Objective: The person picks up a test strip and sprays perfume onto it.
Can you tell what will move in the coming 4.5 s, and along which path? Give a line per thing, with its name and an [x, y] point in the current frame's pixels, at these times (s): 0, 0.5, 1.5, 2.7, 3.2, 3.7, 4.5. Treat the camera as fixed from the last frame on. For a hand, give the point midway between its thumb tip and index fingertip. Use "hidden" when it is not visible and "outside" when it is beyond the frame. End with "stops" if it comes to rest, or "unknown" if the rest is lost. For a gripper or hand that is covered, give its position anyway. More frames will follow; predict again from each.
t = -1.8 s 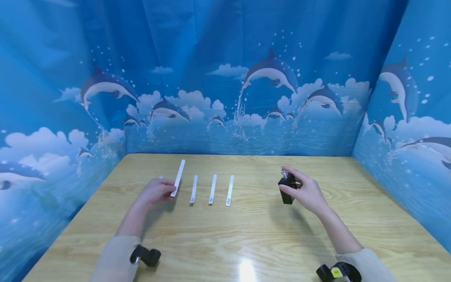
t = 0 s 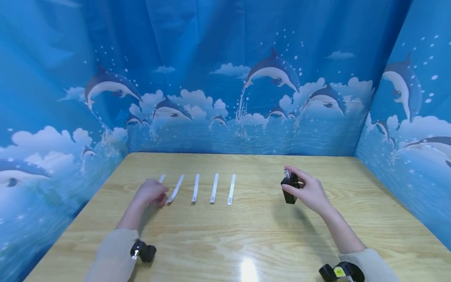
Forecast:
white paper test strip: [196, 188] [196, 188] [196, 188] [200, 182] [210, 178] [223, 176] [234, 182]
left hand: [167, 193] [181, 190] [194, 198] [193, 193] [202, 190] [214, 190] [224, 194]

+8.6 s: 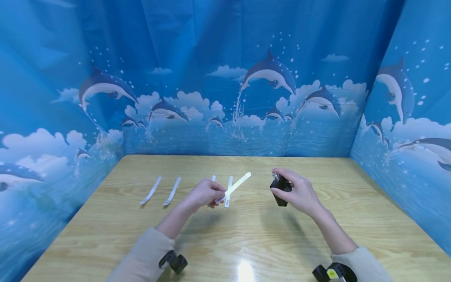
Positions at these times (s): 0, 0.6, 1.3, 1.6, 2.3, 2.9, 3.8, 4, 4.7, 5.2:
white paper test strip: [234, 187] [225, 183] [208, 181] [202, 180] [191, 179] [190, 185] [189, 191] [188, 192] [191, 185] [191, 185]
left hand: [225, 196] [217, 194] [203, 192] [197, 190] [191, 190] [190, 195] [189, 200] [188, 200] [184, 196] [194, 188]

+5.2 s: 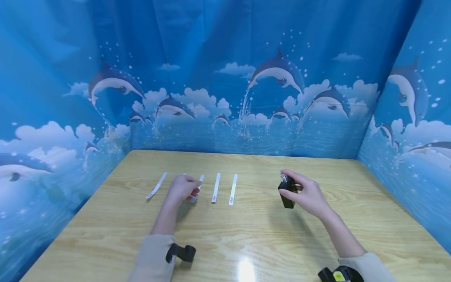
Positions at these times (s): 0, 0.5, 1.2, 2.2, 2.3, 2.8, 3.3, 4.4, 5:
white paper test strip: [216, 187] [216, 187] [216, 187] [216, 188] [216, 188] [216, 188] [222, 183] [227, 171] [233, 176]
left hand: [199, 184] [210, 188] [212, 195] [213, 198] [212, 198] [211, 196] [213, 192] [222, 185] [228, 188]

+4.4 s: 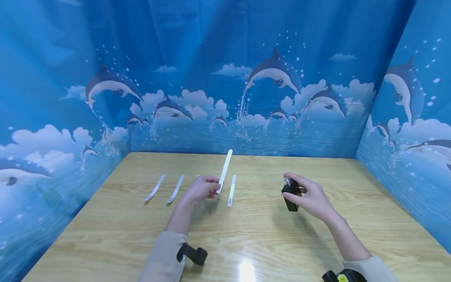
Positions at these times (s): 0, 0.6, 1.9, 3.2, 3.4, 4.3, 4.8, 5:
white paper test strip: [225, 172] [231, 177] [250, 188] [253, 191] [253, 191] [249, 189] stops
left hand: [220, 186] [226, 189] [241, 200] [244, 202] [244, 202] [241, 201] stops

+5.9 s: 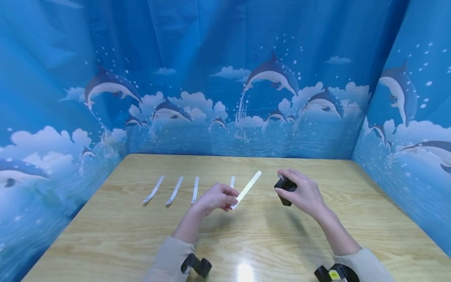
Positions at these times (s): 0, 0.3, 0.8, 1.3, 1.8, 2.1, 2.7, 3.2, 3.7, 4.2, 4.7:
white paper test strip: [246, 190] [244, 189] [243, 188] [241, 187] [233, 182] [227, 179] [218, 185] [215, 190] stops
left hand: [238, 200] [237, 199] [236, 198] [234, 198] [228, 194] [223, 191] [218, 195] [214, 198] [210, 200] [208, 199] [215, 191]

